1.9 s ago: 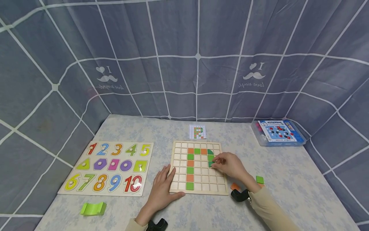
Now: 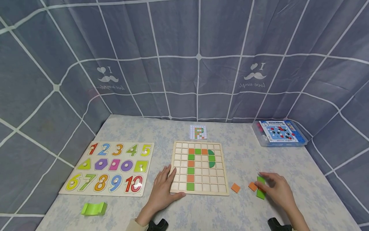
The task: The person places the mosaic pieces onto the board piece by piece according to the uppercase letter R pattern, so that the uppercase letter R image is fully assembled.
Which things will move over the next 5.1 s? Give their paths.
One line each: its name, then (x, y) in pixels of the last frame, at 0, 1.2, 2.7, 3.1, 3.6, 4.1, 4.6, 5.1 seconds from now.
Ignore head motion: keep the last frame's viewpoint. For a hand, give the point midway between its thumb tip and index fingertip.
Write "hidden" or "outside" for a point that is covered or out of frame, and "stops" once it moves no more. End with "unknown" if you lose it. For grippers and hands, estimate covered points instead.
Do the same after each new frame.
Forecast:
green square tile: (261, 180) (261, 180) (199, 164) stops
right hand: (256, 178) (259, 182) (198, 163) (196, 163) (197, 164) (201, 164) (219, 164) (230, 170)

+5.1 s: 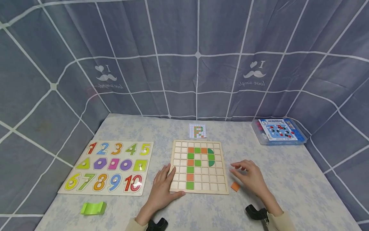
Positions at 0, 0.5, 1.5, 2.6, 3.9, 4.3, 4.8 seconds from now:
orange square tile: (235, 187) (235, 187) (235, 186) (214, 165) (205, 164) stops
right hand: (229, 169) (231, 176) (232, 187) (212, 167) (202, 164) (206, 162) (228, 161)

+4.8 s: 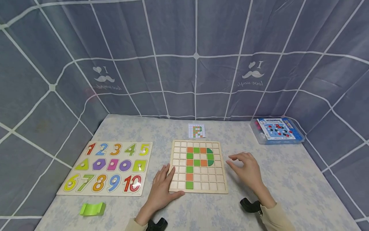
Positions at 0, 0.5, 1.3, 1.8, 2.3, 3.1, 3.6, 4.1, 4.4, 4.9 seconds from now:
orange square tile: (251, 184) (251, 184) (251, 184) (251, 183) (252, 183) (251, 182) (222, 172) (201, 169) (197, 170) (196, 170)
right hand: (227, 160) (243, 167) (247, 176) (247, 180) (247, 182) (245, 182) (220, 175) (198, 169) (195, 170) (194, 169)

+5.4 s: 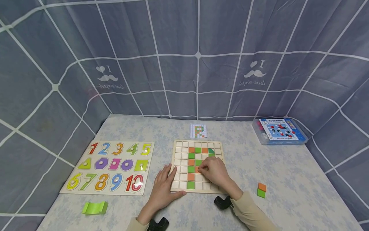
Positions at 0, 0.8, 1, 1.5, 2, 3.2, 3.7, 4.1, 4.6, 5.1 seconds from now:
right hand: (196, 171) (203, 171) (213, 170) (237, 173) (253, 179) (257, 191) (260, 194) (259, 193) (260, 196) (259, 197)

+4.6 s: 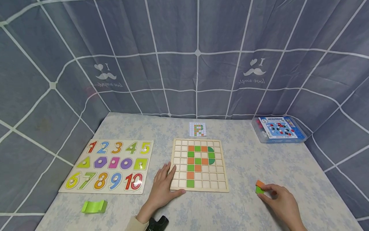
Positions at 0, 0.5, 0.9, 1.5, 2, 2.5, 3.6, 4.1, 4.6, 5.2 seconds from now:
green square tile: (259, 191) (259, 191) (258, 193) (255, 191) (232, 178) (209, 174) (205, 176) stops
right hand: (259, 194) (258, 196) (257, 196) (253, 192) (231, 180) (209, 176) (204, 176) (204, 177) (205, 175) (228, 169)

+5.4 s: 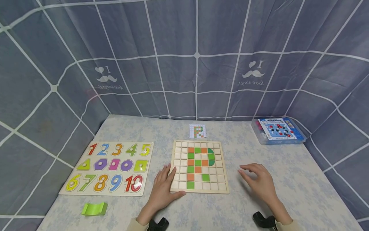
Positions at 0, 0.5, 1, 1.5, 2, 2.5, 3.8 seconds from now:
orange square tile: (260, 186) (260, 186) (260, 185) (260, 185) (259, 185) (239, 183) hidden
right hand: (239, 170) (253, 175) (254, 183) (256, 186) (255, 186) (236, 185) unknown

